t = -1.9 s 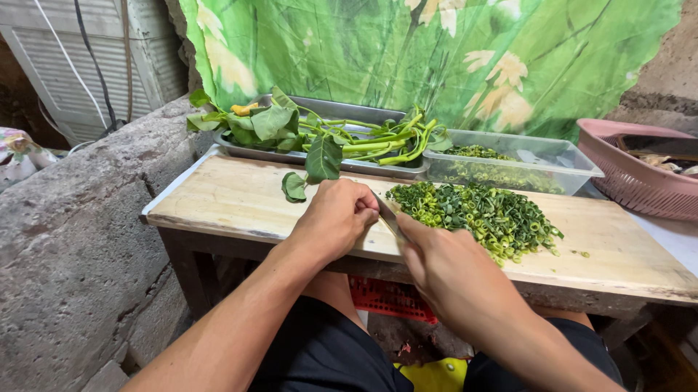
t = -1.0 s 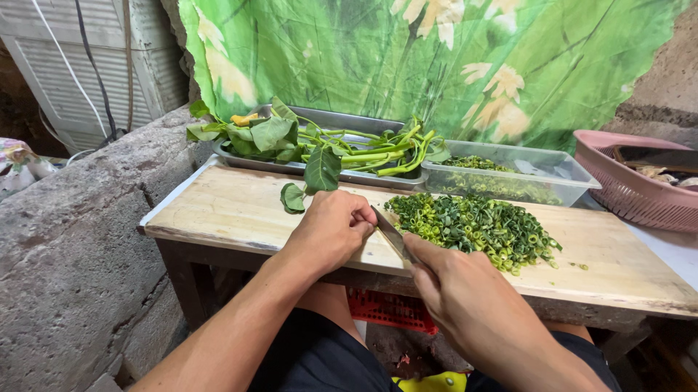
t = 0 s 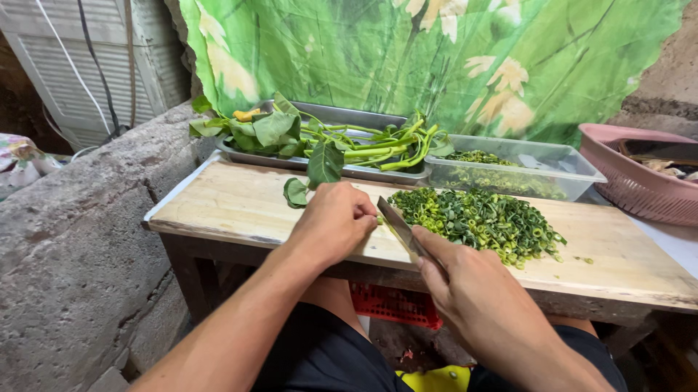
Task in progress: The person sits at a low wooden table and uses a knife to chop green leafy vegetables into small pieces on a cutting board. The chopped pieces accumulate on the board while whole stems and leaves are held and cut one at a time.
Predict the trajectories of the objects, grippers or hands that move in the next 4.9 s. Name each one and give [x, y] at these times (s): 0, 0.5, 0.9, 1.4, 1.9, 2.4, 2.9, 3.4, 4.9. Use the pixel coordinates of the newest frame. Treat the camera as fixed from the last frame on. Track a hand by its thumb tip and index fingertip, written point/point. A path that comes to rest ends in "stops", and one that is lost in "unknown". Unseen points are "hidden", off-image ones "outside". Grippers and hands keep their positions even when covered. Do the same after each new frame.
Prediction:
kitchen knife: [408, 236] [406, 241] [399, 236] [399, 237] [401, 243] [391, 229] [401, 244] [404, 244] [395, 238]
left hand: [375, 221]/[373, 216] [373, 219]/[372, 214] [375, 217]/[370, 212] [371, 218]/[369, 215] [368, 214]/[367, 212] [371, 217]/[368, 213] [363, 212]/[366, 209] [365, 217]/[363, 213] [365, 216]/[356, 196]
right hand: [422, 262]/[415, 239] [414, 265]/[409, 241] [410, 262]/[400, 239] [415, 263]/[404, 238] [417, 275]/[407, 237] [397, 252]/[393, 235] [412, 265]/[404, 240] [418, 267]/[409, 244] [405, 266]/[401, 241]

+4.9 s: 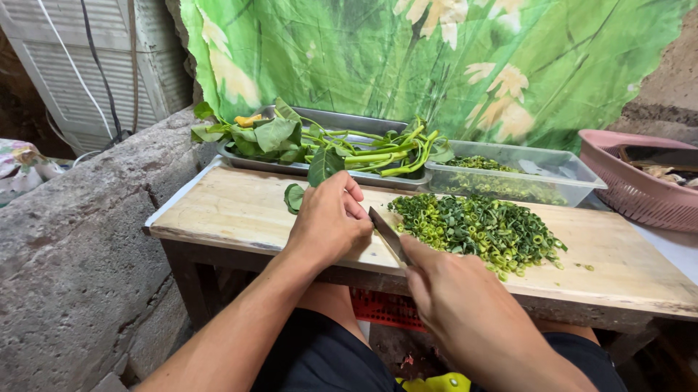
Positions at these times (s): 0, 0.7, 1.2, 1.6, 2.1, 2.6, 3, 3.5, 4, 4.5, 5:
kitchen knife: [396, 245] [403, 234] [385, 234] [394, 246] [392, 243] [381, 235] [418, 225] [426, 239] [457, 191] [437, 177] [380, 154]
long green stem with large leaves: hidden hidden hidden hidden hidden hidden hidden hidden hidden [331, 109] [298, 90]
left hand: [365, 222]/[356, 202] [371, 224]/[365, 206] [371, 225]/[358, 212] [368, 224]/[357, 213] [365, 221]/[356, 211] [366, 223]/[354, 207] [384, 221]/[375, 201] [323, 150]/[318, 153] [392, 163]/[401, 142] [359, 41]/[359, 40] outside
right hand: [405, 272]/[401, 248] [417, 261]/[406, 234] [391, 257]/[389, 241] [404, 273]/[398, 245] [402, 272]/[398, 249] [392, 263]/[391, 252] [425, 249]/[418, 227] [428, 249]/[424, 220] [467, 213]/[467, 189] [439, 195]/[439, 171] [387, 166]/[379, 167]

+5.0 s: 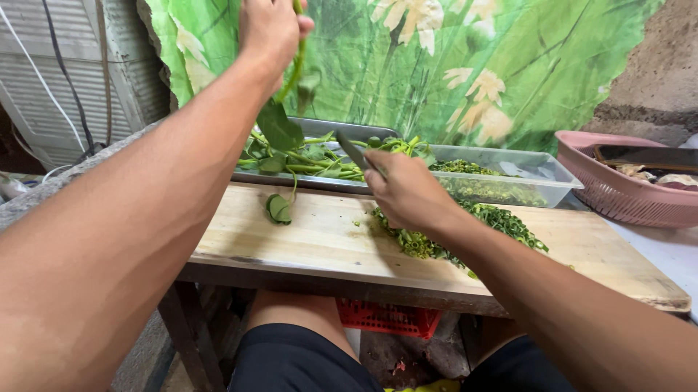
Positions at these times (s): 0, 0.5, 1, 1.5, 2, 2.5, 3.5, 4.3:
kitchen knife: [363, 162] [381, 160] [358, 240] [421, 240] [416, 239] [414, 247] [406, 244] [403, 246]
long green stem with large leaves: [278, 100] [247, 122] [205, 152] [223, 215] [230, 249] [225, 256] [223, 260] [215, 261]
right hand: [370, 174]/[363, 175] [385, 171]/[380, 162] [364, 254]/[361, 229] [423, 254]/[421, 229] [421, 256]/[421, 235] [424, 268]/[422, 260] [413, 267]/[415, 261] [412, 276]/[413, 261]

